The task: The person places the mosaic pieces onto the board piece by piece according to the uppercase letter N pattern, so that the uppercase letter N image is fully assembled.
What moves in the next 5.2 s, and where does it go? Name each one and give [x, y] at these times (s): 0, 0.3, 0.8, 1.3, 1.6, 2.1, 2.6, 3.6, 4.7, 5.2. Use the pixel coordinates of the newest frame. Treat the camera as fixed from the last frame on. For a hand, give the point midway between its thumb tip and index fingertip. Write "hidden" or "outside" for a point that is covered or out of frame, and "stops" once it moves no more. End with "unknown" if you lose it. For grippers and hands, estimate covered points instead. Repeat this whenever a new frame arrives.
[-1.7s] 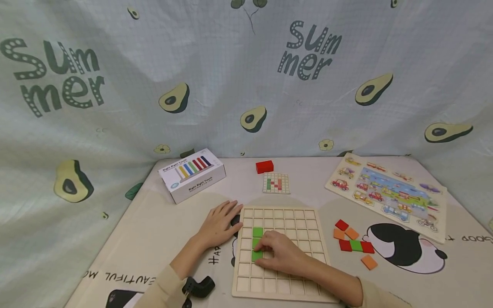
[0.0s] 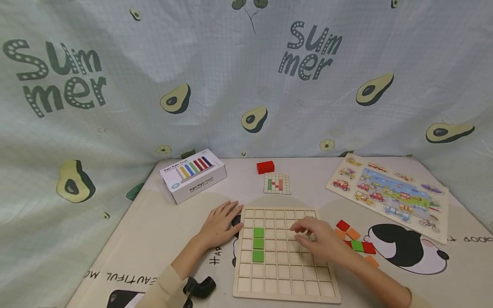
green square tile: [357, 246] [357, 246] [357, 246] [357, 246] [357, 245] [357, 245] [358, 244] [358, 240] [337, 239] [313, 246]
right hand: [290, 234] [306, 231] [334, 229] [346, 239] [348, 245] [349, 246] [350, 246] [350, 241] [331, 235] [306, 240]

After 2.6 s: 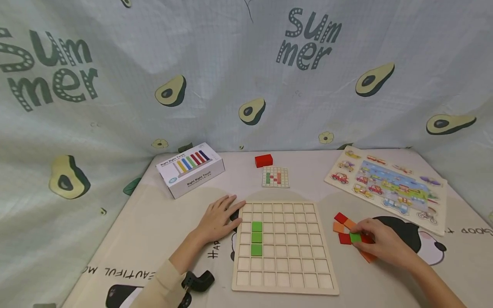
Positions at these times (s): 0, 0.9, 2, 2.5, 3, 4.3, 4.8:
green square tile: [356, 238] [356, 234] [335, 233] [311, 240] [283, 250] [256, 264] [255, 265]
right hand: [348, 239] [348, 234] [329, 229] [304, 235] [278, 245] [249, 258] [249, 262]

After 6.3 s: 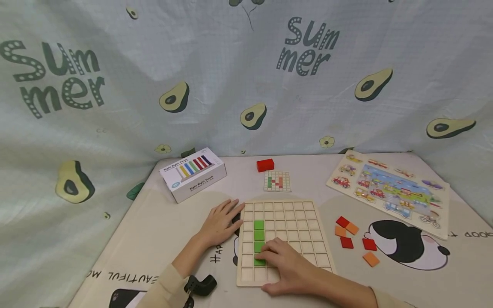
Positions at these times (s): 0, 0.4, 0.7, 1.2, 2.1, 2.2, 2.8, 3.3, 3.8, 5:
right hand: [254, 272] [255, 271] [255, 270] [261, 263] [304, 226] [309, 222] [331, 214] [334, 219] stops

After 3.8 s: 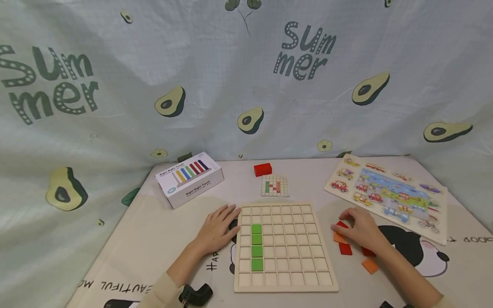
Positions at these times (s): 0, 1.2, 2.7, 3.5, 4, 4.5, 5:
red square tile: [341, 225] [337, 225] [316, 225] [281, 229] [268, 234] stops
right hand: [333, 224] [330, 225] [312, 221] [278, 226] [265, 229] [263, 234] [264, 234]

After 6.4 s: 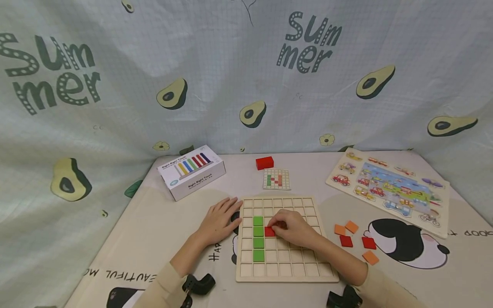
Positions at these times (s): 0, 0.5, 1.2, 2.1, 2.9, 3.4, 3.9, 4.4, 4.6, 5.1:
red square tile: [346, 241] [346, 241] hidden [345, 241] [346, 241] [348, 241] [349, 243] [343, 240] [335, 239] [317, 234]
right hand: [266, 228] [268, 227] [294, 228] [337, 237] [342, 241] [342, 241] [342, 244] [338, 239] [330, 236] [312, 230]

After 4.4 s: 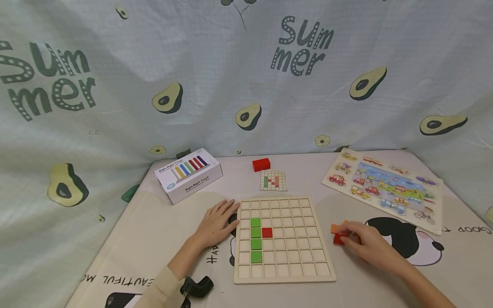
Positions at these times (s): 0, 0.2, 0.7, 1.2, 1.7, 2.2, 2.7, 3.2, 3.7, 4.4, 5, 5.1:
red square tile: [339, 240] [331, 238] [314, 234] [293, 235] [282, 240] [280, 243] stops
right hand: [335, 238] [327, 235] [309, 230] [288, 231] [276, 237] [274, 240] stops

